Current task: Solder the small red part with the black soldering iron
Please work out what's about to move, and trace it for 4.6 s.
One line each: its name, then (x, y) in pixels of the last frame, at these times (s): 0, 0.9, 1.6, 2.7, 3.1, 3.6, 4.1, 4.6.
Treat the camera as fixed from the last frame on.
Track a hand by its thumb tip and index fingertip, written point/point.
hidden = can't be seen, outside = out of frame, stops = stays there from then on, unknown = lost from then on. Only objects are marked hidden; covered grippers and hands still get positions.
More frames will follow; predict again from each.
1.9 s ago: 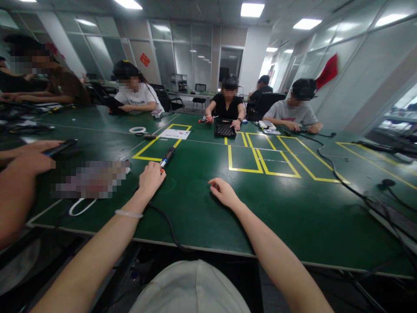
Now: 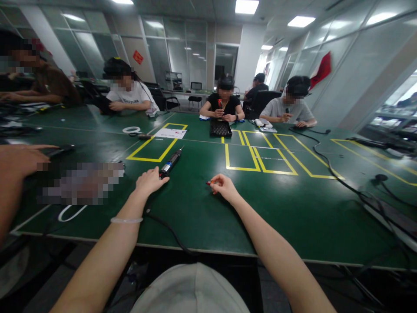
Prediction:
black soldering iron with blue label: (169, 165) (208, 176) (208, 176) (204, 174) (177, 164) (164, 162) stops
small red part: (209, 183) (201, 186) (201, 186) hidden hidden (161, 174) (178, 179) (203, 185)
left hand: (169, 176)/(160, 170) (202, 193)/(203, 178) (202, 194)/(203, 178) (200, 188)/(197, 179) (174, 177)/(169, 170) (163, 175)/(159, 168) (180, 171)/(181, 172) (208, 188)/(206, 187)
right hand: (209, 186)/(212, 182) (206, 191)/(205, 190) (206, 191)/(203, 192) (209, 189)/(206, 187) (209, 190)/(206, 190) (209, 190)/(206, 191) (208, 190)/(206, 191) (206, 186)/(207, 187)

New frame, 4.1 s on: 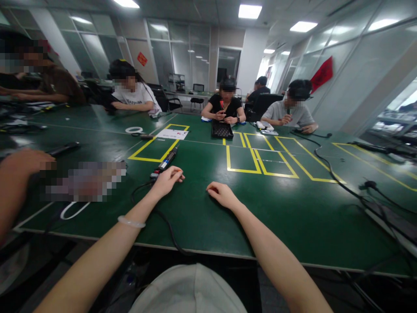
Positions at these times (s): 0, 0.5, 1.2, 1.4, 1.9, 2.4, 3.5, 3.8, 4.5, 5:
black soldering iron with blue label: (165, 163) (165, 163) (164, 163) (170, 164) (207, 175) (211, 177) (208, 174) (186, 164) (164, 161) (162, 164)
small red part: (180, 179) (204, 185) (209, 187) (208, 186) (203, 188) (203, 188) hidden hidden hidden (193, 182)
left hand: (182, 172)/(183, 172) (209, 189)/(207, 188) (165, 175)/(158, 171) (170, 177)/(164, 171) (201, 190)/(200, 179) (204, 194)/(204, 181) (202, 188)/(199, 180) (183, 178)/(177, 173) (164, 173)/(160, 168) (196, 180)/(198, 179)

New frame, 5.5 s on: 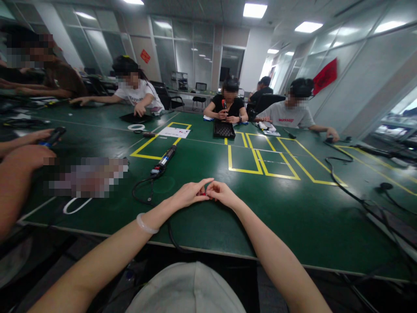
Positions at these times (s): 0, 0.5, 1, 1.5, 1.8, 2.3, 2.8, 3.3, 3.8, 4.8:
black soldering iron with blue label: (164, 162) (164, 160) (181, 163) (209, 175) (211, 175) (212, 175) (211, 174) (187, 162) (169, 159) (168, 161)
small red part: (203, 191) (208, 188) (206, 187) (202, 187) (202, 188) (202, 189) hidden hidden hidden (210, 182)
left hand: (210, 199)/(214, 180) (165, 172)/(155, 169) (179, 176)/(173, 173) (202, 190)/(200, 178) (203, 192)/(202, 179) (204, 193)/(202, 179) (206, 187)/(201, 178) (183, 172)/(176, 169) (168, 170)/(162, 163) (211, 182)/(215, 178)
right hand: (205, 193)/(208, 193) (210, 188)/(210, 187) (209, 188)/(209, 189) (207, 190)/(205, 191) (206, 190)/(204, 190) (207, 191)/(203, 190) (211, 188)/(206, 187) (212, 189)/(208, 188) (211, 189)/(208, 189) (212, 181)/(212, 186)

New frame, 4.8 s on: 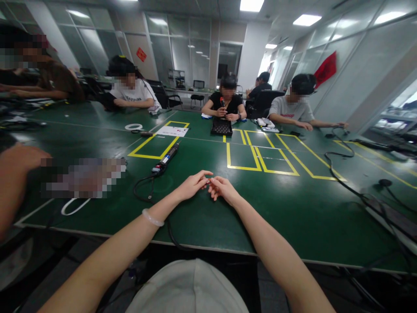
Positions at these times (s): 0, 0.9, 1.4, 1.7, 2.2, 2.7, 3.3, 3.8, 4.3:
black soldering iron with blue label: (166, 160) (166, 160) (167, 159) (181, 161) (213, 173) (213, 173) (211, 172) (187, 163) (165, 159)
left hand: (209, 179)/(213, 175) (192, 170)/(194, 167) (168, 171)/(160, 164) (178, 175)/(175, 166) (204, 190)/(206, 175) (205, 191)/(207, 176) (204, 184)/(202, 175) (178, 172)/(173, 171) (162, 168)/(154, 166)
right hand: (210, 179)/(210, 184) (210, 184)/(212, 180) stops

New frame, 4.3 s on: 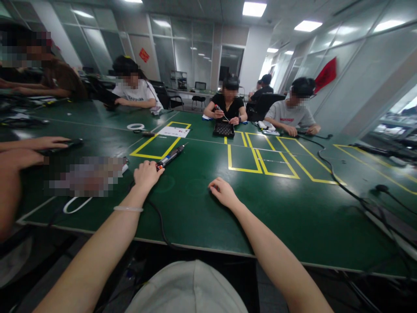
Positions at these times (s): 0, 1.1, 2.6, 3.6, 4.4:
left hand: (163, 168)/(156, 166) (163, 165)/(160, 166) (154, 157)/(158, 156) (210, 190)/(215, 181) (209, 185)/(210, 185)

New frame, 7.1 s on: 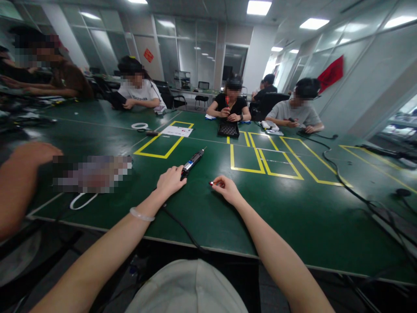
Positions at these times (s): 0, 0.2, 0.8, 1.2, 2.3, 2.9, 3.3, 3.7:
black soldering iron with blue label: (190, 163) (203, 168) (214, 175) (214, 174) (182, 161) (166, 158) (168, 156) (163, 160)
small red part: (212, 183) (211, 184) (206, 187) (204, 186) hidden hidden (164, 161) (211, 182)
left hand: (186, 178)/(184, 168) (195, 184)/(196, 170) (206, 192)/(207, 175) (206, 194)/(207, 176) (180, 173)/(181, 164) (165, 169)/(162, 157) (169, 164)/(168, 163) (210, 177)/(213, 171)
right hand: (213, 187)/(214, 184) (212, 188)/(213, 185) (207, 192)/(207, 191) (209, 190)/(206, 190) (212, 188)/(210, 186) (212, 189)/(210, 188) (212, 189)/(210, 188) (213, 182)/(211, 184)

